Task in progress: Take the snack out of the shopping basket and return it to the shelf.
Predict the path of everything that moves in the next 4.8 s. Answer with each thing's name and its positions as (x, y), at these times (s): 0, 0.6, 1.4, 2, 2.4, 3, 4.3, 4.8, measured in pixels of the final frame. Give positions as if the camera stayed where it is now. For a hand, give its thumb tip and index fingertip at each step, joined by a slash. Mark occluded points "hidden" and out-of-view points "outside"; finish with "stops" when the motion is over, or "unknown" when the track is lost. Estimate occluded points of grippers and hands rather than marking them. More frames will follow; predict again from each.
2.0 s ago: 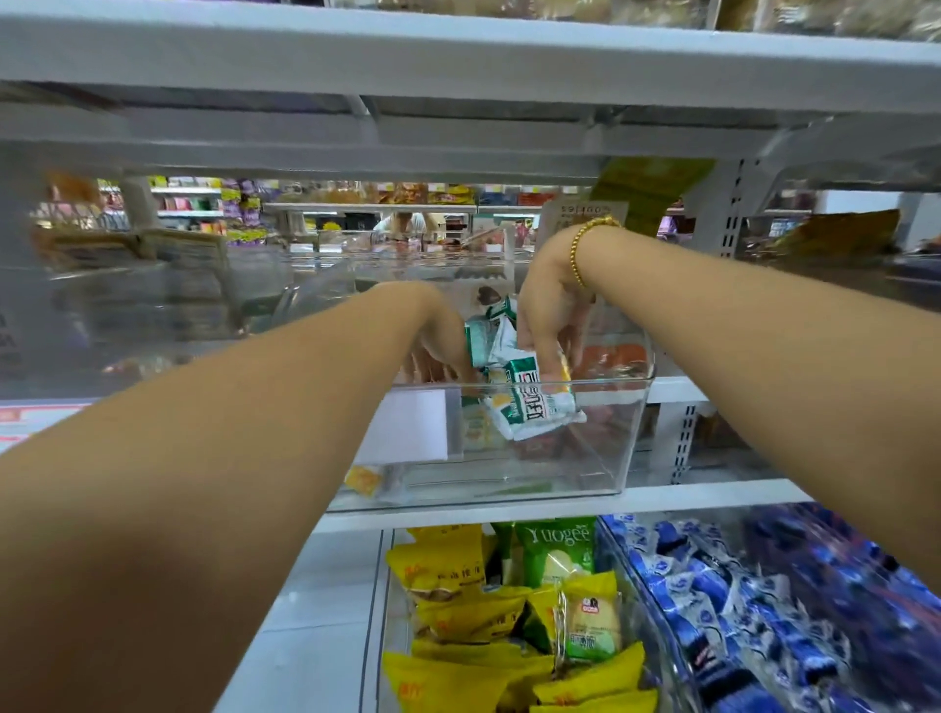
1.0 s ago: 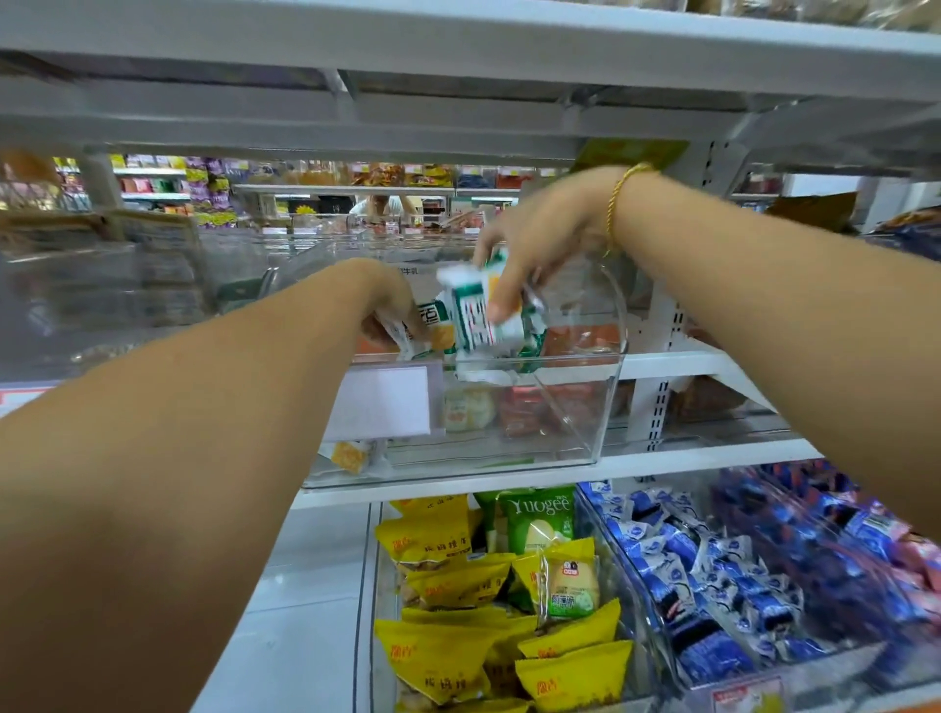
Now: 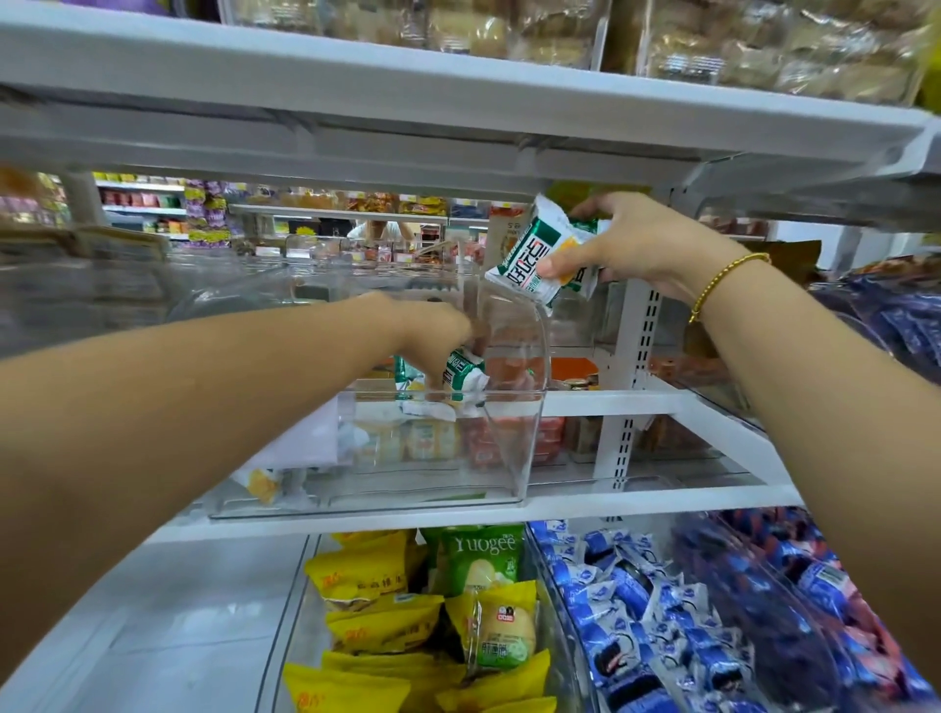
small green-white snack packets: (547, 256) (561, 247) outside outside outside hidden hidden hidden
small green-white snack packets: (463, 375) (482, 393) outside outside outside hidden hidden hidden
small green-white snack packets: (265, 481) (265, 481) (265, 481) (265, 481) (265, 481) (265, 481) (318, 383) (318, 363)
left hand: (438, 387)/(471, 352) (465, 409)/(483, 366) outside outside outside outside (145, 405)/(190, 368) (170, 378)/(198, 353)
right hand: (531, 269)/(559, 220) (553, 268)/(581, 203) outside outside outside outside (337, 413)/(332, 389) unknown

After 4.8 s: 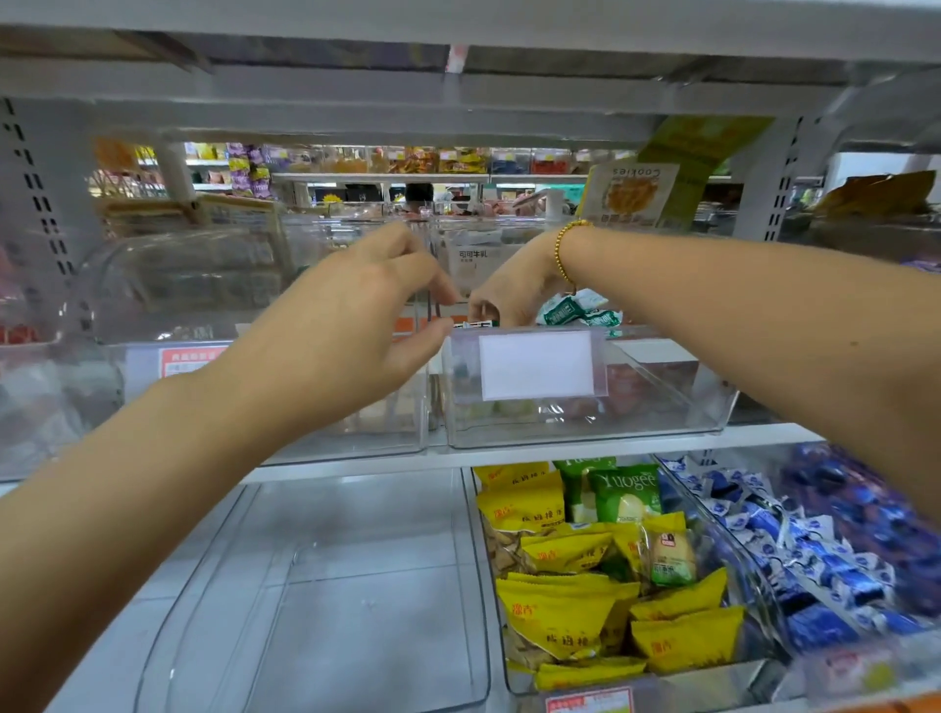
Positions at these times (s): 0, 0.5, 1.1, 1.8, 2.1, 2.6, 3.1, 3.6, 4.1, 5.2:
small green-white snack packets: (512, 309) (545, 276) (739, 154) (807, 197) (792, 224) (800, 245) (791, 259) (833, 238) outside outside
small green-white snack packets: (579, 312) (579, 312) (570, 332) (571, 303) (564, 310) (584, 335) (593, 353) (577, 340) (571, 286) outside
left hand: (457, 317)/(460, 295) (531, 208)/(523, 225) (584, 340)/(543, 353) (626, 286)/(585, 248) (612, 307)/(585, 260) (616, 327)/(589, 303) (635, 348)/(610, 329) (615, 353)/(583, 332) (664, 369)/(590, 222) outside

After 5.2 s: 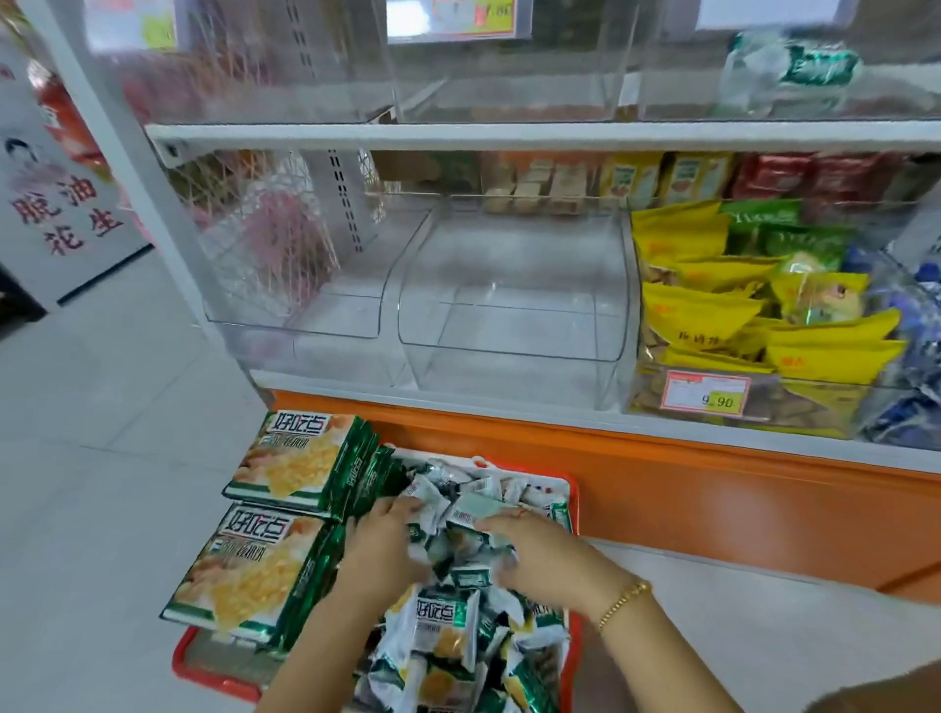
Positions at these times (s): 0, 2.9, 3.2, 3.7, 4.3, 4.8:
small green-white snack packets: (794, 71) (726, 12) outside outside (411, 512) (418, 550)
left hand: (431, 565)/(423, 500) outside outside (503, 203)/(432, 252) (308, 526)/(286, 481) (268, 523)/(267, 484)
right hand: (494, 566)/(469, 510) (695, 39)/(744, 12) outside outside (397, 527)/(448, 510) (413, 566)/(426, 502)

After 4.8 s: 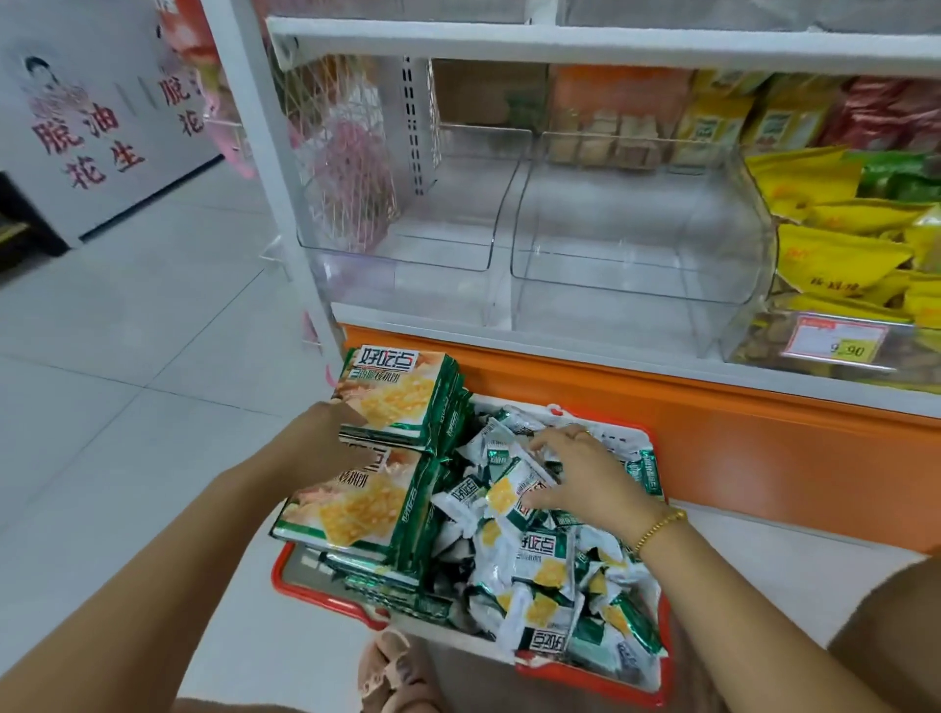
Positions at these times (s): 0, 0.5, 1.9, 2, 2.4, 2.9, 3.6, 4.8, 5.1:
small green-white snack packets: (518, 487) (491, 536) stops
large green walnut biscuit packs: (397, 394) (397, 394) (314, 403) (340, 384) (374, 393) (453, 291) outside outside outside
left hand: (373, 452)/(364, 416) (354, 495)/(340, 446) (253, 412)/(274, 417) (293, 386)/(309, 394) (344, 376)/(350, 394) (414, 295)/(430, 287) unknown
right hand: (519, 500)/(523, 441) (500, 541)/(498, 474) (421, 378)/(455, 388) (433, 352)/(455, 383) (397, 367)/(431, 391) (515, 290)/(495, 256) unknown

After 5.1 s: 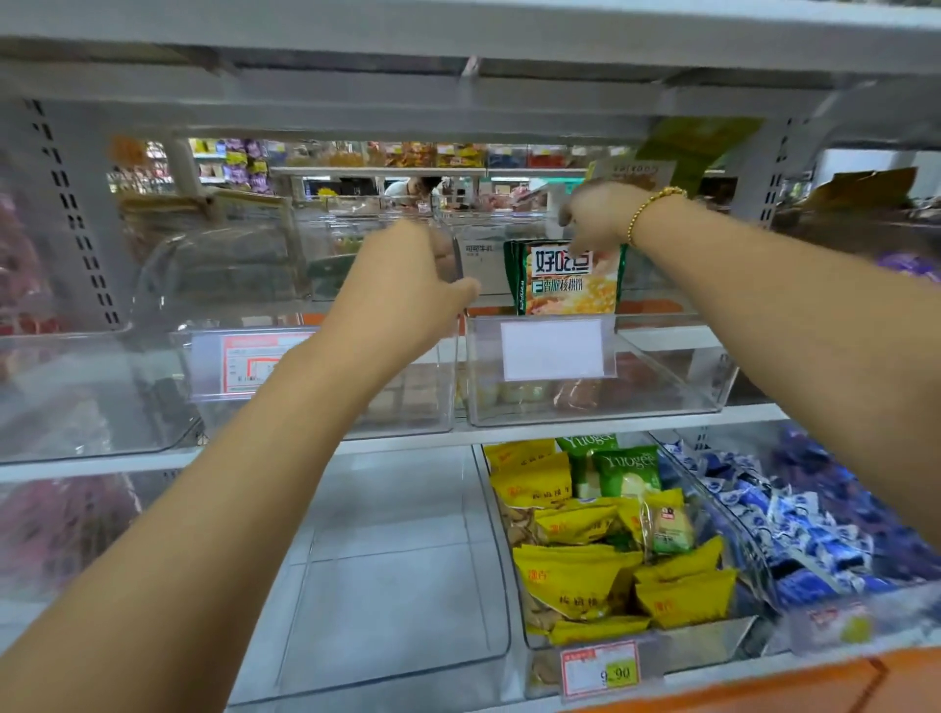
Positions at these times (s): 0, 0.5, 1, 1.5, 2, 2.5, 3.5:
large green walnut biscuit packs: (568, 282) (560, 311) stops
left hand: (474, 266)/(466, 262) (266, 665)/outside outside outside outside outside outside
right hand: (572, 249)/(576, 233) (322, 626)/(372, 596) outside outside outside outside outside

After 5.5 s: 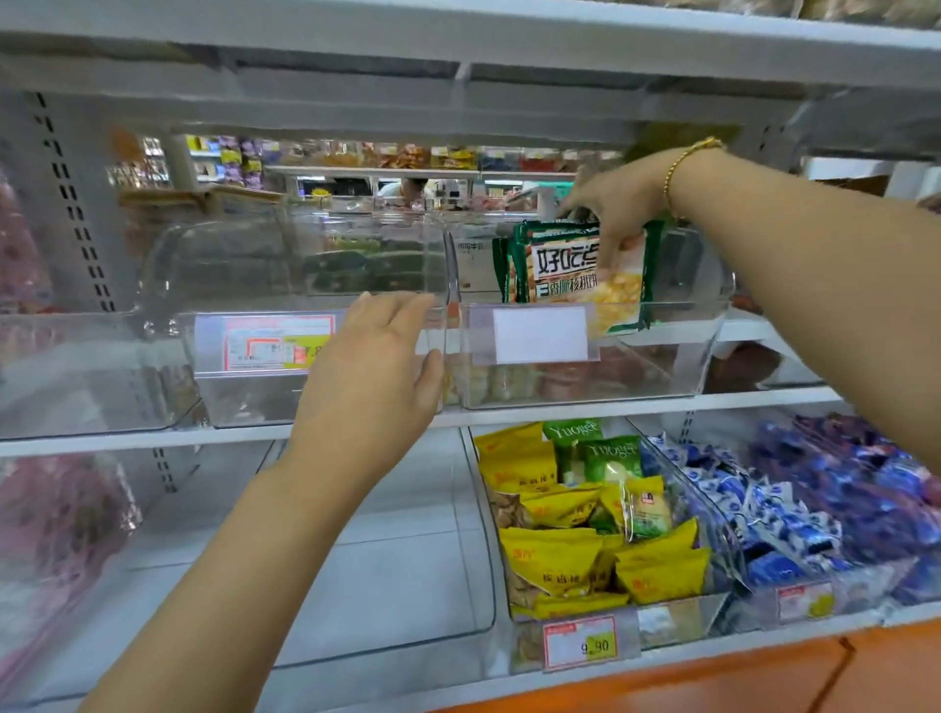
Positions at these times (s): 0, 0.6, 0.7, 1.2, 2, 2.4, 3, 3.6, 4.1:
large green walnut biscuit packs: outside outside outside outside outside outside outside outside (433, 551)
left hand: (426, 356)/(425, 305) (447, 381)/(406, 421) (413, 446)/(360, 497) outside outside outside outside outside outside/(372, 567)
right hand: (589, 265)/(553, 208) (515, 282)/(546, 281) (465, 373)/(491, 365) outside outside outside outside outside (531, 653)/(472, 520)

